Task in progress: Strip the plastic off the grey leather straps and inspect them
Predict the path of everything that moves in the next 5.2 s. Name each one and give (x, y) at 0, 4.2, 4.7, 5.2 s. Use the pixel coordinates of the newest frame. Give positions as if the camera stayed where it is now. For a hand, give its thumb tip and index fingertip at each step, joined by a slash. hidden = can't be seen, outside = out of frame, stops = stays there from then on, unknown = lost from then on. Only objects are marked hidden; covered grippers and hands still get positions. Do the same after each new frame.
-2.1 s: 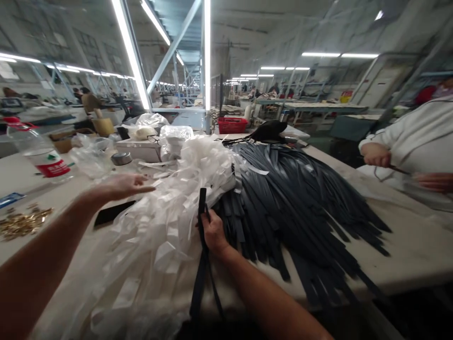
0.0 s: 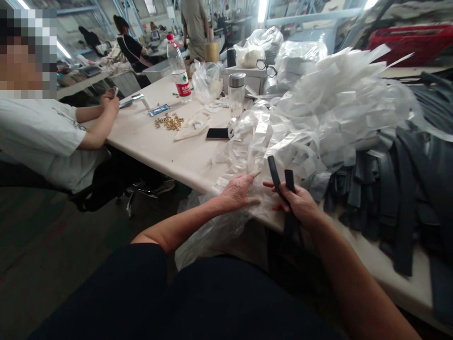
grey leather strap: (279, 191) hidden (291, 198) (352, 221)
grey leather strap: (291, 194) hidden (302, 196) (369, 236)
large clear plastic bag: (216, 222) (189, 233) (175, 235) (208, 222)
left hand: (260, 202)/(262, 175) (213, 221)/(211, 207) (191, 252)/(182, 261) unknown

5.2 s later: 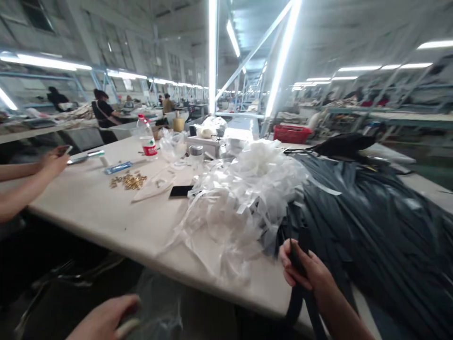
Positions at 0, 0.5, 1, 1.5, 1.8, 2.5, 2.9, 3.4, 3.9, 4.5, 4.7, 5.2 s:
grey leather strap: (296, 279) (320, 282) (345, 286) (273, 277) (255, 257) (314, 270) (337, 273) (356, 281) (403, 327) outside outside outside
grey leather strap: (310, 293) (303, 292) (297, 292) (291, 292) (266, 267) (324, 254) (350, 250) (371, 261) (424, 307) outside outside outside
translucent plastic sleeve: hidden hidden hidden (226, 246) (227, 279) (285, 268) (314, 289) (333, 283) (306, 262) (340, 265) (341, 266) (314, 235)
right hand: (292, 238)/(283, 251) (339, 202)/(335, 209) (346, 257)/(324, 268) (273, 290)/(257, 302) (248, 272)/(242, 284) (287, 245)/(292, 249) (310, 239)/(319, 247) (329, 245)/(335, 255) (413, 303)/(364, 291) outside outside outside

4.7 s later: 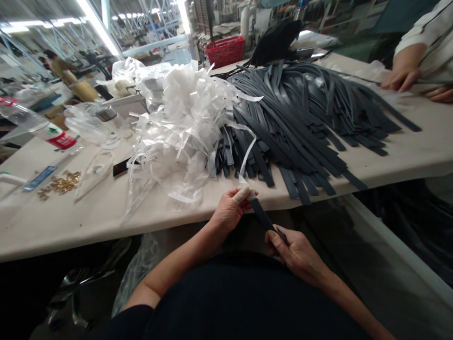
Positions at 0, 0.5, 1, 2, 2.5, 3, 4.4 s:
grey leather strap: (265, 219) (258, 210) (258, 193) (122, 277) (144, 262) (155, 252) (185, 244)
grey leather strap: (281, 235) (282, 230) (287, 236) hidden hidden (174, 240) (215, 229)
translucent plastic sleeve: (249, 153) (226, 139) (236, 135) outside (54, 299) (124, 264) (157, 250)
left hand: (249, 188)/(249, 191) (250, 184)/(252, 189) (269, 197)/(272, 199) (72, 299)/(90, 287) (131, 264)/(139, 266) (144, 256)/(152, 254) (155, 247)/(168, 245)
right hand: (269, 233)/(271, 247) (265, 225)/(258, 235) (271, 225)/(264, 236) unknown

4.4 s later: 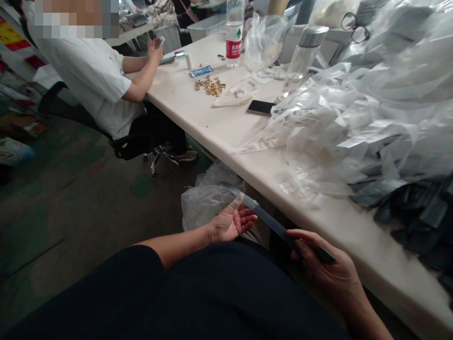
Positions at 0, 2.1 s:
grey leather strap: (273, 225) (301, 286)
grey leather strap: (325, 256) outside
translucent plastic sleeve: (244, 199) (301, 286)
left hand: (247, 198)/(252, 205) (297, 216)/(297, 220)
right hand: (296, 242)/(289, 235) outside/(414, 302)

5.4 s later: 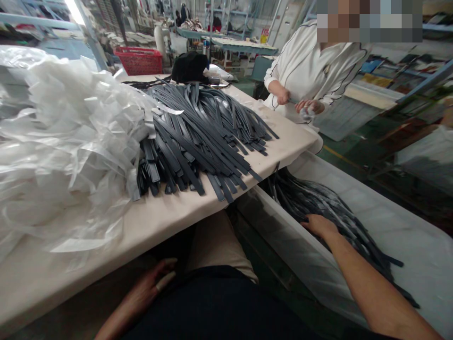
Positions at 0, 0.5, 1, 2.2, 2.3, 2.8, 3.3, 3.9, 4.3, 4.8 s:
grey leather strap: hidden hidden (218, 221) (133, 224) (133, 223) (159, 252) (177, 230) (180, 229) (167, 250) (165, 249)
translucent plastic sleeve: (85, 245) (85, 245) (105, 222) (105, 238) (104, 236) (112, 223) (123, 224) (123, 227) (121, 231) (137, 231)
left hand: (174, 273)/(178, 264) (151, 267)/(158, 261) (95, 239)/(98, 238) (124, 274)/(141, 267) (123, 270)/(138, 266) (124, 228)/(141, 227) (147, 236)/(166, 234) (155, 235)/(161, 241) (144, 234)/(154, 235) (157, 237)/(166, 237)

